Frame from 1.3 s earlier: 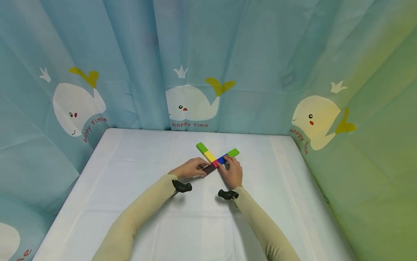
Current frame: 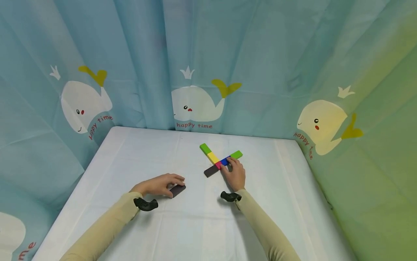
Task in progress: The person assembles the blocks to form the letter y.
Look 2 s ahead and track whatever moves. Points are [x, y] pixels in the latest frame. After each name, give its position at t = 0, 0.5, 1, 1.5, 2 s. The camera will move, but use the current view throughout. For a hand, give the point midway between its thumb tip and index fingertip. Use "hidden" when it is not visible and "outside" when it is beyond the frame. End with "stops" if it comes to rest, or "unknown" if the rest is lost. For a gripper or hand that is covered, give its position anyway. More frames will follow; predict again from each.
dark brown block: [177, 190] [184, 185] [195, 179] [198, 177] [199, 177]
left hand: [187, 191] [196, 186] [203, 180] [206, 179] [207, 178]

